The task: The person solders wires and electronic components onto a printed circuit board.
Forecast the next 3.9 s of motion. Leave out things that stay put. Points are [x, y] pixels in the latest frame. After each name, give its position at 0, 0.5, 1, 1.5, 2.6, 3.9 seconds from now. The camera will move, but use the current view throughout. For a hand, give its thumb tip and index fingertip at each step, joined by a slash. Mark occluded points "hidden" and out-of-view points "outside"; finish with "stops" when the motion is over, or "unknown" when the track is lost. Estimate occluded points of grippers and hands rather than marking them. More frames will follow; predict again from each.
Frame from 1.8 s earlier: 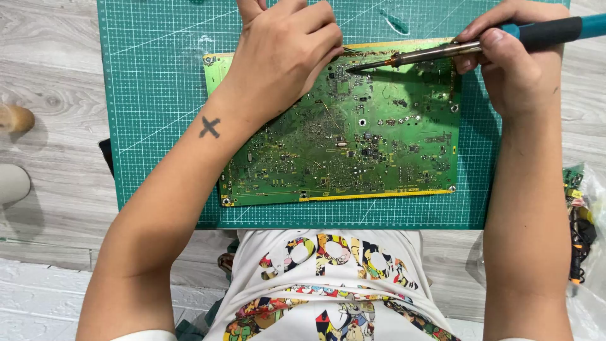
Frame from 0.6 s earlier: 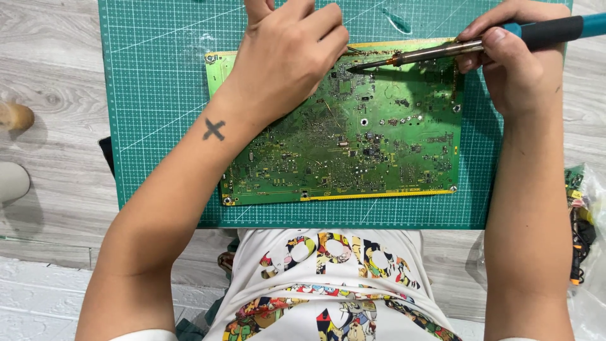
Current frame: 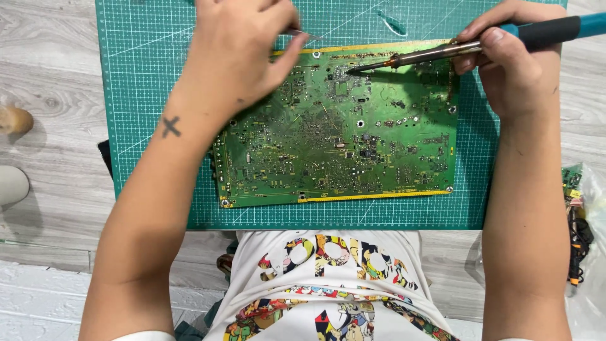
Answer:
teal and black soldering iron: [502, 39] [521, 36] [513, 37] [510, 39] [499, 37] [495, 38]
black tweezers: [294, 32] [302, 46] [310, 59] [318, 72] [326, 75] [324, 77]
left hand: [297, 37]/[284, 37] [232, 16]/[219, 17] [248, 8]/[234, 5] [313, 80]/[309, 66] [316, 81]/[309, 71] [316, 81]/[307, 75]
right hand: [489, 41]/[471, 45] [513, 27]/[487, 46] [501, 31]/[480, 38] [491, 38]/[471, 52] [484, 35]/[465, 47] [482, 35]/[461, 46]

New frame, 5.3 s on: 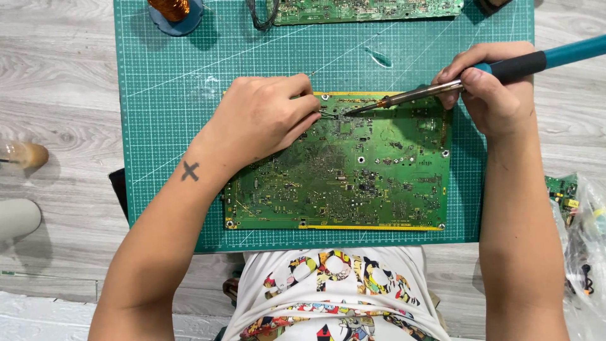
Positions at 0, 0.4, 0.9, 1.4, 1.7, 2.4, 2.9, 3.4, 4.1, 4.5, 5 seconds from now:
teal and black soldering iron: [481, 75] [480, 74] [482, 72] [482, 72] [482, 72] [486, 72] [489, 71] [489, 72] [498, 70] [490, 72] [485, 73]
left hand: [318, 117]/[309, 110] [318, 110]/[309, 104] [322, 112]/[314, 105] [322, 113]/[317, 105] [322, 113]/[317, 104] [324, 116]/[319, 107] stops
right hand: [470, 76]/[452, 82] [469, 75]/[450, 83] [474, 74]/[455, 80] [472, 73]/[454, 79] [473, 74]/[455, 79] [475, 68]/[457, 81] [479, 66]/[460, 80] [477, 68]/[460, 79] [490, 68]/[469, 82] [477, 70]/[461, 83] [473, 72]/[457, 84]

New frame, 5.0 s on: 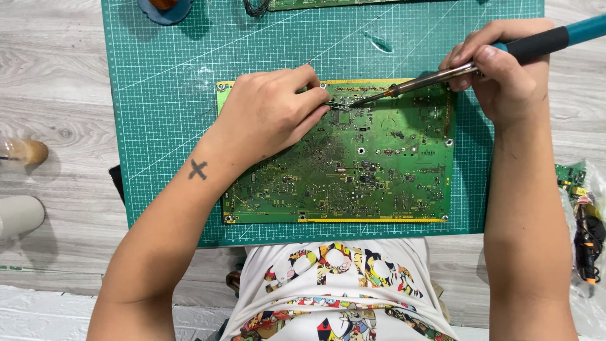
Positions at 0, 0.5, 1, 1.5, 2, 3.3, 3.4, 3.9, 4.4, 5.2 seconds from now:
teal and black soldering iron: [495, 56] [492, 57] [492, 56] [491, 58] [492, 56] [463, 28] [458, 25] [421, 41] [414, 49] [433, 43]
black tweezers: [333, 105] [332, 105] [330, 103] [325, 101] [325, 100] [314, 97] [282, 108] stops
smartphone: [116, 183] [116, 183] [116, 183] [116, 183] [116, 183] [116, 183] [114, 180] [110, 171] [88, 174] [379, 27]
left hand: [326, 108]/[318, 101] [326, 109]/[319, 102] [323, 106]/[316, 101] [317, 103]/[309, 96] [317, 102]/[308, 97] [303, 100]/[297, 79] [156, 30]/[176, 29] [128, 181]/[106, 178] [126, 184]/[94, 183] [382, 128]/outside
right hand: [482, 55]/[464, 69] [478, 55]/[462, 67] [478, 55]/[461, 67] [478, 57]/[459, 67] [480, 55]/[460, 66] [457, 12]/[470, 13] [475, 3]/[456, 23] [429, 30]/[427, 60] [450, 24]/[445, 53] [380, 128]/[386, 7]

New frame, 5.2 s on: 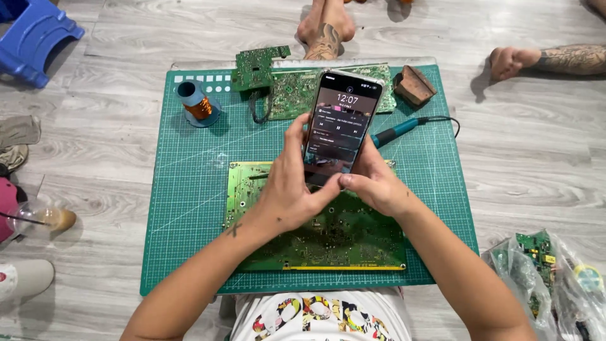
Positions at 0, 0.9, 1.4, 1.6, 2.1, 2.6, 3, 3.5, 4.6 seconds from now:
smartphone: [340, 130] [327, 144] [314, 156] [314, 157] [307, 165] [306, 166] [308, 159] [333, 133] [333, 136]
left hand: [342, 177]/[307, 110] [307, 154]/[303, 119] [292, 139]/[286, 111] [291, 141]/[286, 116] [294, 144]/[278, 119] [281, 136]/[276, 121] [278, 140]/[276, 110] [316, 180]/[301, 110] [316, 177]/[297, 112]
right hand: [342, 179]/[340, 120] [333, 187]/[327, 128] [329, 199]/[315, 139] [330, 200]/[315, 138] [329, 207]/[309, 148] [330, 209]/[309, 148] [335, 203]/[308, 148] [345, 187]/[335, 119] [343, 186]/[335, 120]

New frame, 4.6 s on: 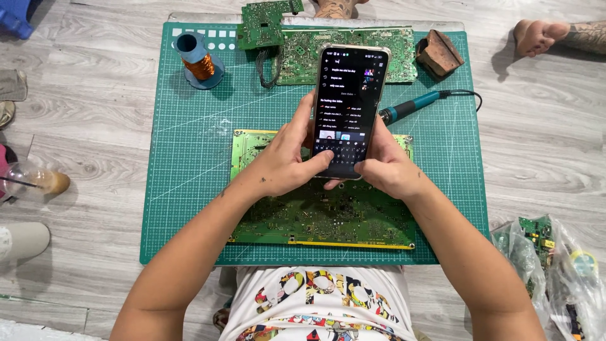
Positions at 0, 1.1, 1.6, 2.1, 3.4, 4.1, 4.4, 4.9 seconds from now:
smartphone: [348, 113] [348, 110] [349, 109] [348, 109] [345, 112] [312, 121] [234, 119] [110, 140]
left hand: [330, 156]/[313, 82] [331, 159]/[312, 80] [324, 160]/[316, 80] [334, 171]/[318, 76] [336, 152]/[314, 81] [297, 102]/[307, 76] [205, 101]/[225, 79] [71, 130]/[103, 109]
right hand: [357, 168]/[354, 94] [362, 165]/[351, 93] [345, 168]/[352, 94] [357, 162]/[355, 94] [346, 171]/[367, 91] [405, 104]/[401, 94] [413, 125]/[401, 97] [409, 121]/[404, 98]

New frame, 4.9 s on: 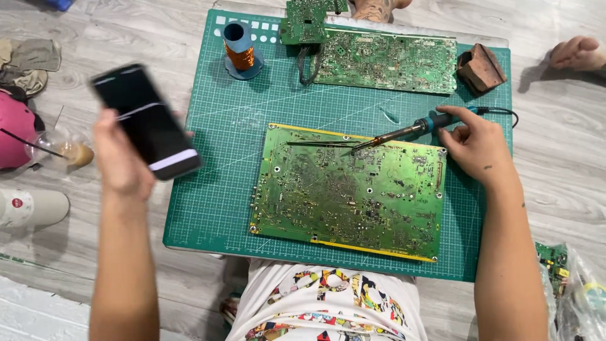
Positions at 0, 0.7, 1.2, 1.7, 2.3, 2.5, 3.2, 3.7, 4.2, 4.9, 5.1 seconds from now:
teal and black soldering iron: [427, 123] [426, 127] [452, 122] [477, 117] [463, 116] [468, 110] [466, 123] [461, 126] stops
black tweezers: [324, 144] [324, 144] [324, 144] [324, 144] [349, 149] [352, 147] [352, 147] [350, 152] stops
smartphone: [146, 121] [154, 182] hidden hidden hidden hidden hidden hidden hidden hidden hidden
left hand: [112, 109]/[142, 90] [166, 189]/[158, 183] [181, 192]/[160, 183] [131, 169]/[125, 171] [339, 164]/[330, 150] [343, 158]/[338, 144] [341, 153]/[337, 144] [340, 156]/[336, 148] stops
right hand: [442, 134]/[440, 111] [445, 134]/[442, 120] [476, 124]/[479, 108] [504, 115]/[541, 94] [472, 103]/[491, 98] [485, 104]/[478, 99] [454, 121]/[449, 128] [448, 127]/[442, 134] [445, 130]/[441, 137] stops

